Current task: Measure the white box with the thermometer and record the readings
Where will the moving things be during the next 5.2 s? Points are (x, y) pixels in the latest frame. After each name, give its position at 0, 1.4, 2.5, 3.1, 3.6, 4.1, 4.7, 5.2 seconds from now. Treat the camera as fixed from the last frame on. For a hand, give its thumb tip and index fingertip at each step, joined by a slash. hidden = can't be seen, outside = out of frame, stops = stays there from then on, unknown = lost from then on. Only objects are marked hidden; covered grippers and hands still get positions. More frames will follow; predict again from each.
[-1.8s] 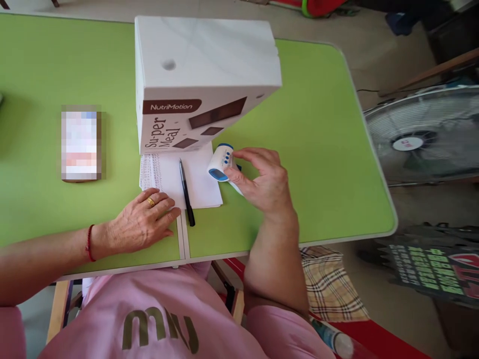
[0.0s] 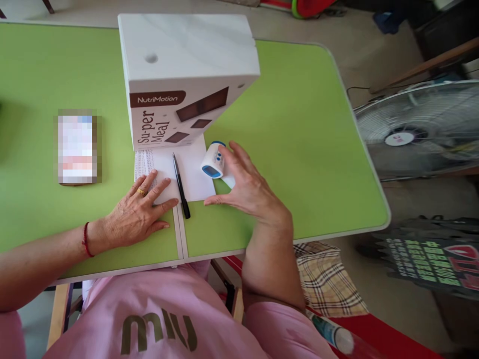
white NutriMotion box: (183, 80) hidden (178, 86) (179, 86) (177, 91) (181, 92) (173, 69) (181, 95)
white and blue infrared thermometer: (219, 164) (225, 160) (194, 165) (196, 165) (196, 167) (203, 167) (230, 152) (232, 160)
right hand: (200, 202)/(218, 146) (208, 188)/(209, 181) (183, 183)/(182, 187) (185, 183)/(177, 174) (188, 183)/(184, 188) (194, 183)/(183, 182) (221, 163)/(236, 149) (184, 185)/(189, 176)

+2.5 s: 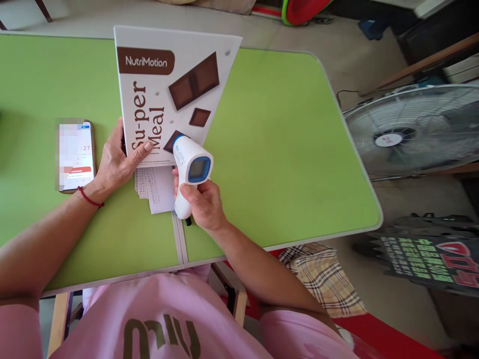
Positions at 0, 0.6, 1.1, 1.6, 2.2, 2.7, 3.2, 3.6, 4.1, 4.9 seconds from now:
white NutriMotion box: (171, 94) (172, 94) (171, 98) (174, 99) (166, 77) (173, 104) stops
white and blue infrared thermometer: (189, 170) (191, 169) (191, 171) (198, 171) (225, 155) (226, 163) stops
black pen: (188, 220) (188, 220) (188, 220) (188, 220) (188, 220) (188, 220) (198, 184) (203, 213) (208, 216) (201, 223)
left hand: (155, 144)/(144, 126) (160, 152)/(140, 125) (157, 154)/(134, 127) (157, 154)/(136, 135) (151, 141)/(126, 110) (139, 161)/(120, 128) (154, 230)/(159, 211) (153, 228)/(156, 211) (155, 230)/(153, 216) (158, 229)/(155, 211)
right hand: (179, 187)/(178, 191) (181, 188)/(173, 178) (183, 188)/(180, 192) (189, 187)/(179, 186) (217, 167)/(231, 153) (180, 189)/(185, 179) (189, 198)/(184, 173) (182, 203)/(168, 194) (172, 206)/(179, 209) (167, 210)/(173, 218)

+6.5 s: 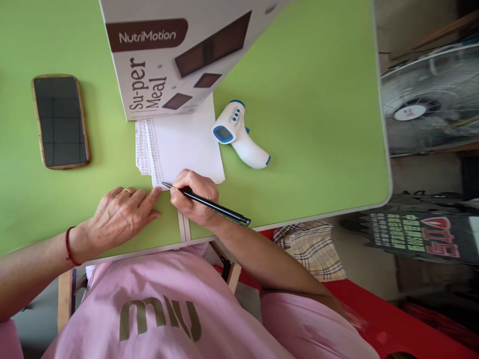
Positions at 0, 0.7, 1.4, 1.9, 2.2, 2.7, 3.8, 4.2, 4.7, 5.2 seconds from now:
white NutriMotion box: (184, 43) (184, 43) (184, 43) (184, 43) (184, 43) (184, 43) (183, 15) (184, 18) (179, 28) (180, 27)
white and blue infrared thermometer: (239, 134) (239, 134) (239, 134) (239, 134) (239, 134) (239, 134) (230, 124) (207, 135) (202, 137) (208, 134)
black pen: (207, 202) (212, 199) (212, 198) (211, 198) (211, 199) (220, 198) (220, 202) stops
left hand: (159, 209)/(157, 190) (159, 209)/(157, 190) (160, 209)/(158, 190) (160, 208)/(158, 189) (160, 209)/(158, 190) (159, 209)/(157, 190) (158, 104)/(127, 65) (151, 95)/(127, 95) (151, 100)/(127, 96) (153, 100)/(129, 94)
right hand: (172, 187)/(180, 197) (178, 185)/(187, 194) (175, 186)/(185, 194) (175, 186)/(185, 195) (176, 186)/(185, 195) (182, 183)/(188, 189) (218, 144)/(229, 138) (184, 165)/(186, 163) (175, 164)/(179, 161) (180, 159)/(178, 162)

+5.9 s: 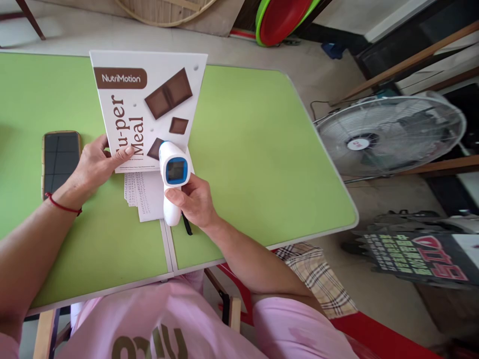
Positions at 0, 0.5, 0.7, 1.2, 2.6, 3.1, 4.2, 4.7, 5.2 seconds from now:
white NutriMotion box: (148, 109) (138, 95) (147, 100) (159, 108) stops
white and blue infrared thermometer: (174, 175) (202, 156) (207, 155) (204, 168) stops
black pen: (186, 224) (186, 224) (186, 224) (186, 224) (188, 208) (183, 210) (187, 209) (188, 210) (192, 207)
left hand: (138, 147)/(131, 144) (130, 145)/(118, 132) (131, 149)/(117, 127) (117, 162)/(100, 141) (143, 205)/(147, 187) stops
right hand: (164, 192)/(170, 192) (189, 175)/(193, 170) (195, 171)/(204, 164) (183, 181)/(187, 172) (152, 206)/(156, 209) (150, 205)/(154, 210) (153, 205)/(156, 210) (154, 204)/(158, 210) (156, 203)/(161, 208)

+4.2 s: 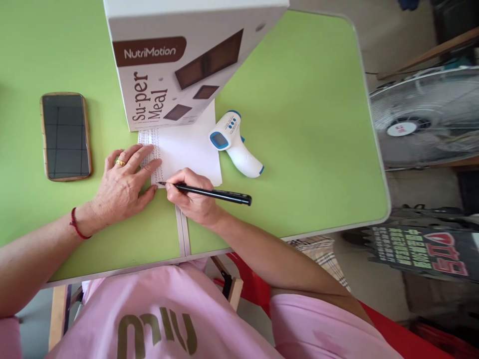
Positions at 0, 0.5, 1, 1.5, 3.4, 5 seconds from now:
white NutriMotion box: (187, 53) (187, 53) (187, 53) (187, 53) (173, 37) (171, 46)
white and blue infrared thermometer: (234, 144) (234, 144) (234, 144) (234, 144) (229, 133) (195, 139)
black pen: (206, 192) (207, 193) (211, 190) (213, 189) (193, 176) (193, 176)
left hand: (154, 185)/(159, 164) (153, 184)/(159, 164) (154, 183)/(160, 164) (154, 184)/(160, 164) (149, 115)/(128, 61) (146, 111)/(140, 97)
right hand: (166, 186)/(170, 192) (168, 185)/(172, 192) (170, 184)/(176, 190) (172, 183)/(176, 189) (213, 154)/(212, 135) (177, 168)/(175, 163)

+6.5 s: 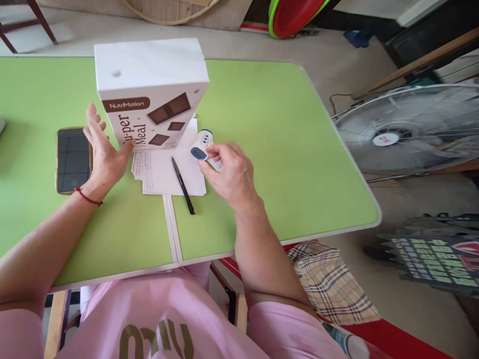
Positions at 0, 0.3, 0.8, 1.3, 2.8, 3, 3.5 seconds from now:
black pen: (183, 185) (190, 183) (201, 183) (191, 201) stops
left hand: (138, 138)/(105, 101) (140, 151)/(130, 138) (147, 189)/(151, 176) (145, 193)/(151, 177) stops
right hand: (197, 163)/(201, 154) (185, 173)/(176, 164) (171, 179)/(159, 178) (157, 195)/(161, 200) stops

